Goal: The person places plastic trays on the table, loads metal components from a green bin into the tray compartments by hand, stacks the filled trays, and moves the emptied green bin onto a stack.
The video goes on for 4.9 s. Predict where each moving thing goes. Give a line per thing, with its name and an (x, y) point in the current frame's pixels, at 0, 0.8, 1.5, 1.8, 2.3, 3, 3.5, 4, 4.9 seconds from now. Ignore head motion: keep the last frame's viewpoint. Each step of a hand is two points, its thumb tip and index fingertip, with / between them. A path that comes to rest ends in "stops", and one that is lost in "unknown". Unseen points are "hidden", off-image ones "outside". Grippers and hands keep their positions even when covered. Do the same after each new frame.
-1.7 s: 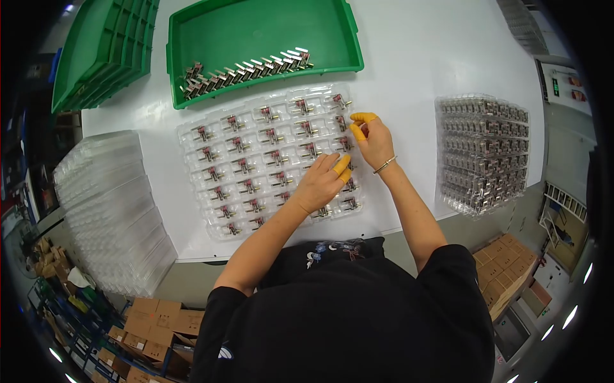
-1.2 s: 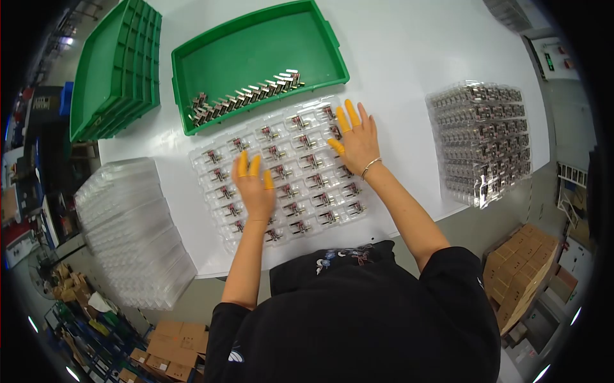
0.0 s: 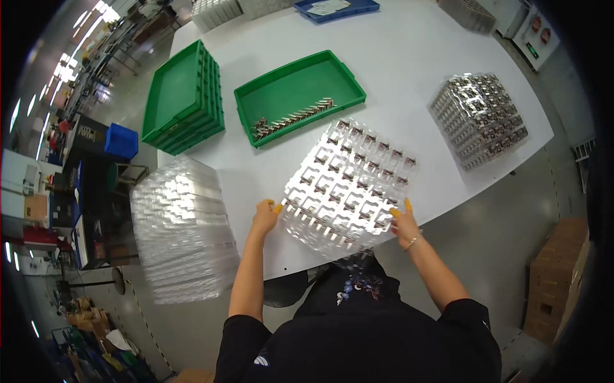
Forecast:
clear plastic compartment tray: (347, 190) (329, 198) (337, 197) stops
bunch of metal components: (319, 106) (319, 106) (307, 114) (316, 106) (291, 171) (272, 228) (274, 229) (276, 231) (300, 248)
bunch of metal components: (292, 118) (292, 118) (292, 118) (292, 118) (292, 118) (294, 111) (289, 167) (297, 176) (314, 210)
left hand: (279, 207)/(272, 205) (389, 254)/(395, 257) (296, 216)/(279, 201) (292, 194)/(272, 181) (274, 165)/(289, 153) (254, 228)/(269, 212) unknown
right hand: (386, 213)/(397, 198) (323, 155)/(320, 147) (312, 112)/(310, 109) (312, 101)/(310, 100) (276, 142)/(271, 140) (287, 110)/(287, 109) (290, 167)/(284, 165) (295, 180)/(283, 172) (300, 209)/(299, 207)

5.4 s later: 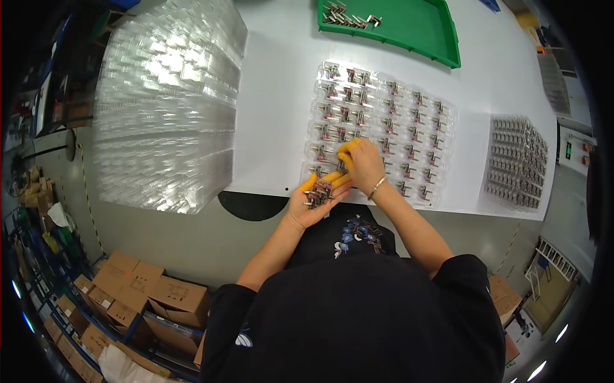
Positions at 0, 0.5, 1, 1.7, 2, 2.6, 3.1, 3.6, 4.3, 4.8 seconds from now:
bunch of metal components: (319, 193) (316, 205) (329, 212) (366, 178) hidden hidden hidden hidden hidden hidden
bunch of metal components: (359, 22) (359, 22) (359, 22) (359, 22) (359, 22) (359, 22) (359, 22) (363, 20) (354, 17) (336, 72)
left hand: (315, 172)/(341, 172) (318, 184)/(341, 186) (340, 186)/(361, 196) (362, 181)/(374, 192) (359, 192)/(362, 178) (371, 187)/(380, 171) (372, 177)/(374, 153) (371, 173)/(372, 153) (375, 155)/(375, 133) (307, 66)/(337, 57)
right hand: (338, 158)/(338, 154) (334, 178)/(335, 173) (366, 181)/(367, 176) (370, 179)/(370, 173) (374, 160)/(379, 150) (416, 132)/(437, 122) (383, 18)/(379, 15) (369, 19)/(368, 16) (355, 19)/(354, 18) (332, 31)/(331, 31)

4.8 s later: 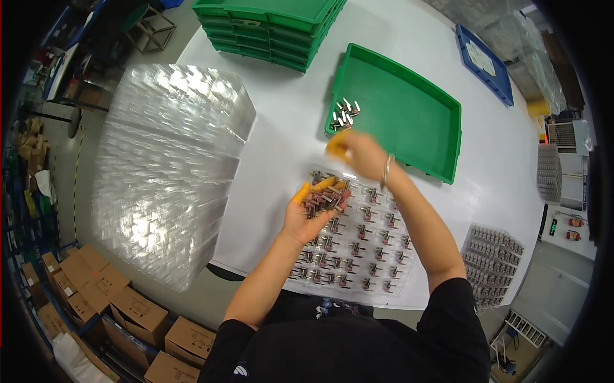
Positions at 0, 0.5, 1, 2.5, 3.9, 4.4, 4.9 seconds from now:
bunch of metal components: (323, 200) (308, 232) (310, 244) (335, 267) (356, 245) (360, 252) (360, 265)
bunch of metal components: (344, 114) (365, 110) (339, 117) (362, 213) hidden hidden hidden
left hand: (300, 183)/(330, 179) (292, 215)/(320, 211) (294, 225)/(321, 222) (326, 247)/(347, 249) (351, 231)/(370, 227) (362, 234)/(381, 236) (363, 241)/(383, 252)
right hand: (333, 154)/(332, 150) (369, 101)/(368, 100) (338, 124)/(339, 112) (358, 224)/(351, 206) (388, 202)/(388, 198) (386, 219)/(387, 214) (378, 240)/(378, 235)

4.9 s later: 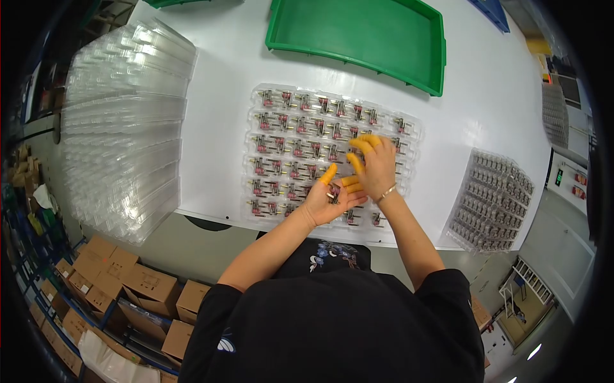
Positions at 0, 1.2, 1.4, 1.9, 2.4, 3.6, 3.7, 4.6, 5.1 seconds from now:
shallow green plastic bin: (359, 34) (359, 34) (359, 34) (358, 25) (379, 2) hidden hidden hidden hidden
left hand: (334, 165)/(361, 176) (402, 198)/(429, 60) (470, 160)/(458, 51) unknown
right hand: (350, 160)/(350, 155) (349, 160)/(364, 120) (352, 146)/(370, 109) (314, 60)/(328, 33) (343, 25)/(347, 11) (31, 261)/(27, 265) (25, 250)/(22, 255) (18, 199)/(16, 194) unknown

